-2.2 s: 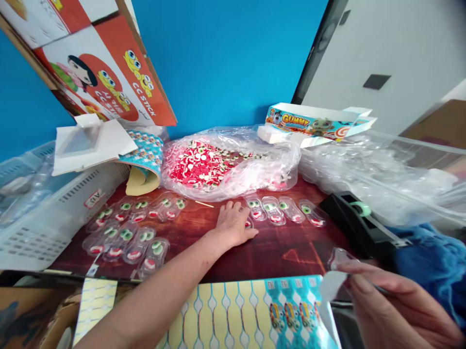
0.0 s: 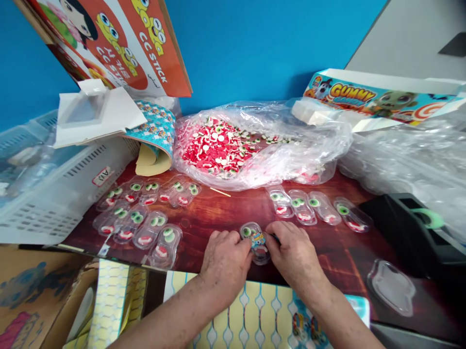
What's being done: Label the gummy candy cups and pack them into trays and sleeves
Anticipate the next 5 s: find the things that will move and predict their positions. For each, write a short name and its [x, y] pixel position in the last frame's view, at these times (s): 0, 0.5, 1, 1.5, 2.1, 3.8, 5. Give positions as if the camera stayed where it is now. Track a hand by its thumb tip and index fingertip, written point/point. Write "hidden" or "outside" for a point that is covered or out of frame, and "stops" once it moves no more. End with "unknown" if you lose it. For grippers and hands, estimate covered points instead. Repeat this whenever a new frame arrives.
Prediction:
clear gummy candy cup: [255, 242] [252, 244] [255, 247] [267, 287] hidden hidden hidden
blue cartoon label sticker: [257, 241] [256, 241] [252, 241] [262, 245] [261, 294] [272, 302] hidden
yellow label backing sheet: [262, 316] [262, 316] [262, 316] [262, 316] [262, 316] [262, 316] [254, 330]
left hand: [252, 252]/[251, 249] [252, 252]/[248, 251] [252, 251]/[253, 248] [258, 254]/[248, 237] [255, 266]/[258, 275] [286, 300]/[285, 274] [285, 308]/[280, 315]
right hand: [268, 232]/[267, 239] [267, 230]/[268, 235] [259, 226]/[257, 214] [268, 233]/[277, 226] [272, 300]/[268, 306] [283, 313]/[268, 300] [303, 330]/[290, 300]

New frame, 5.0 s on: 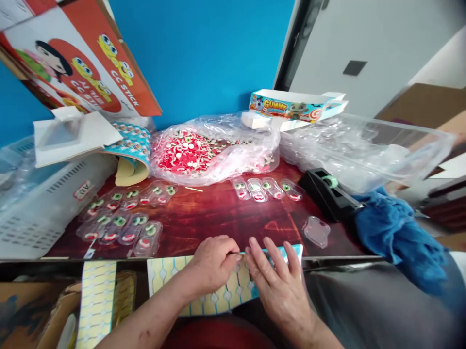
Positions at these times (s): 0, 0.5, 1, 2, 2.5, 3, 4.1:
clear gummy candy cup: [241, 189] [241, 189] [238, 211] [235, 215] [235, 215] [234, 216] [230, 220]
blue cartoon label sticker: hidden hidden [317, 263] [236, 215] [237, 220] [235, 217] [228, 222]
left hand: [239, 254]/[237, 262] [243, 232]/[238, 224] [246, 225]/[246, 205] [227, 209]/[228, 210] [233, 218]/[229, 215] [232, 217]/[230, 213] [230, 219]/[234, 216]

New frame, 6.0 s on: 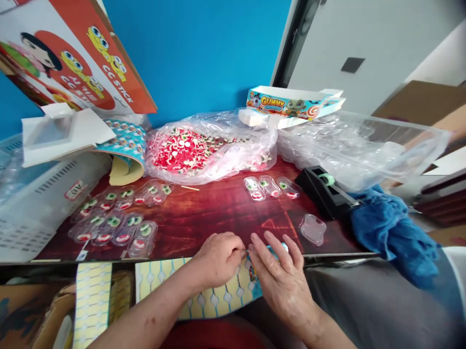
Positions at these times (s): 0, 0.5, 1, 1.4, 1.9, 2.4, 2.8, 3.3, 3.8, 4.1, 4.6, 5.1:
clear gummy candy cup: [254, 188] [254, 188] [254, 205] [238, 216] [238, 216] [238, 216] [238, 216] [238, 216] [236, 215] [235, 216] [230, 224] [223, 222]
blue cartoon label sticker: [253, 270] [259, 249] [264, 229] [268, 214] [241, 216] [241, 219] [242, 222] [238, 224] [239, 222] [241, 223] [238, 231] [229, 223]
yellow label backing sheet: [217, 289] [219, 286] [219, 278] stops
left hand: [244, 251]/[242, 261] [246, 238]/[241, 242] [265, 213]/[258, 193] [227, 186]/[231, 194] [223, 183]/[233, 204] [233, 209]/[234, 206] [231, 213]/[234, 210] [232, 219]/[232, 215] [231, 219]/[229, 210] [231, 219]/[219, 205] [235, 219]/[232, 229] [228, 215]/[224, 219]

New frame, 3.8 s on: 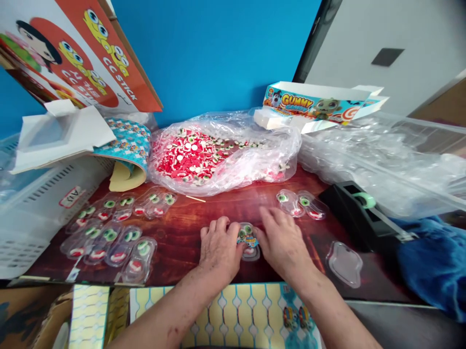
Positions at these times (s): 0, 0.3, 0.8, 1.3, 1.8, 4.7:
clear gummy candy cup: [249, 241] [249, 247] [248, 281] [238, 275] [266, 290] hidden
clear gummy candy cup: [290, 204] [290, 204] [290, 204] [290, 204] [290, 204] [274, 237]
blue cartoon label sticker: [249, 241] [252, 248] [251, 278] [239, 268] [259, 282] hidden
blue cartoon label sticker: [288, 317] [288, 317] [288, 317] hidden hidden [355, 323]
left hand: [242, 243]/[239, 230] [242, 245]/[228, 225] [253, 267]/[247, 273] [242, 257]/[236, 257] [247, 267]/[252, 277] [288, 245]/[277, 211]
right hand: [256, 228]/[259, 215] [247, 227]/[252, 228] [257, 267]/[253, 239] [262, 287]/[258, 289] [273, 279]/[264, 275] [373, 303]/[370, 300]

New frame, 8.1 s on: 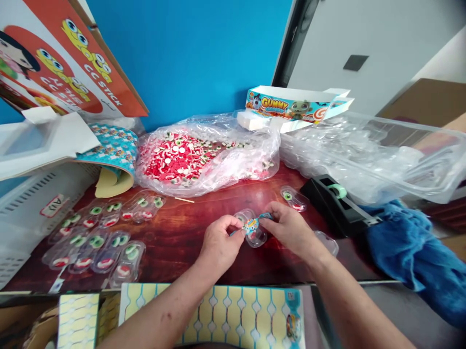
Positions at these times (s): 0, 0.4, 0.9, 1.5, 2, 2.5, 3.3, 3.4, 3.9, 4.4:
clear gummy candy cup: [250, 228] [250, 228] [245, 226] [244, 229] [229, 251] [214, 252] [237, 285] [239, 281] [248, 271] outside
blue cartoon label sticker: [252, 226] [245, 224] [247, 222] [246, 222] [232, 245] [222, 244] [241, 269] [243, 266] [247, 263] outside
left hand: [241, 230]/[242, 227] [241, 232]/[243, 225] [245, 235]/[248, 237] [247, 238]/[252, 236] [231, 237]/[230, 237] [225, 244]/[223, 244] [239, 256]/[240, 267] [242, 258]/[246, 270] [244, 262]/[250, 255] [255, 302]/[250, 282]
right hand: [260, 219]/[264, 221] [254, 214]/[252, 216] [254, 215]/[252, 217] [250, 220]/[245, 219] [239, 246]/[251, 239] [246, 256]/[245, 250] [250, 262]/[242, 253] [251, 260]/[241, 255] [251, 258]/[243, 251] outside

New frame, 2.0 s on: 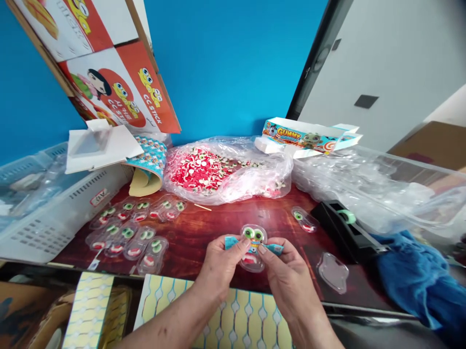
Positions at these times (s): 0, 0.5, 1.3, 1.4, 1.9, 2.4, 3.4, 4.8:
clear gummy candy cup: [253, 247] [242, 244] [263, 267] [264, 265] [268, 259] outside hidden hidden
blue cartoon label sticker: [252, 247] [244, 244] [261, 264] [262, 262] [266, 261] outside hidden hidden
blue cartoon label sticker: [300, 333] [300, 333] [300, 333] [300, 333] [300, 333] [300, 333] [300, 333] [306, 347]
yellow label backing sheet: [233, 318] [233, 318] [233, 318] [233, 318] [233, 318] [233, 318] [213, 324] [226, 330]
left hand: [252, 239]/[248, 242] [247, 244]/[244, 246] [261, 252]/[259, 265] [263, 253]/[264, 267] [264, 257]/[268, 255] [267, 308]/[262, 291] [267, 311]/[265, 308] [285, 295]/[284, 306]
right hand: [260, 246]/[268, 244] [265, 254]/[264, 251] [269, 257]/[261, 252] [270, 257]/[260, 254] [269, 257]/[262, 252] outside [309, 334]/[301, 314] [313, 343]/[298, 321]

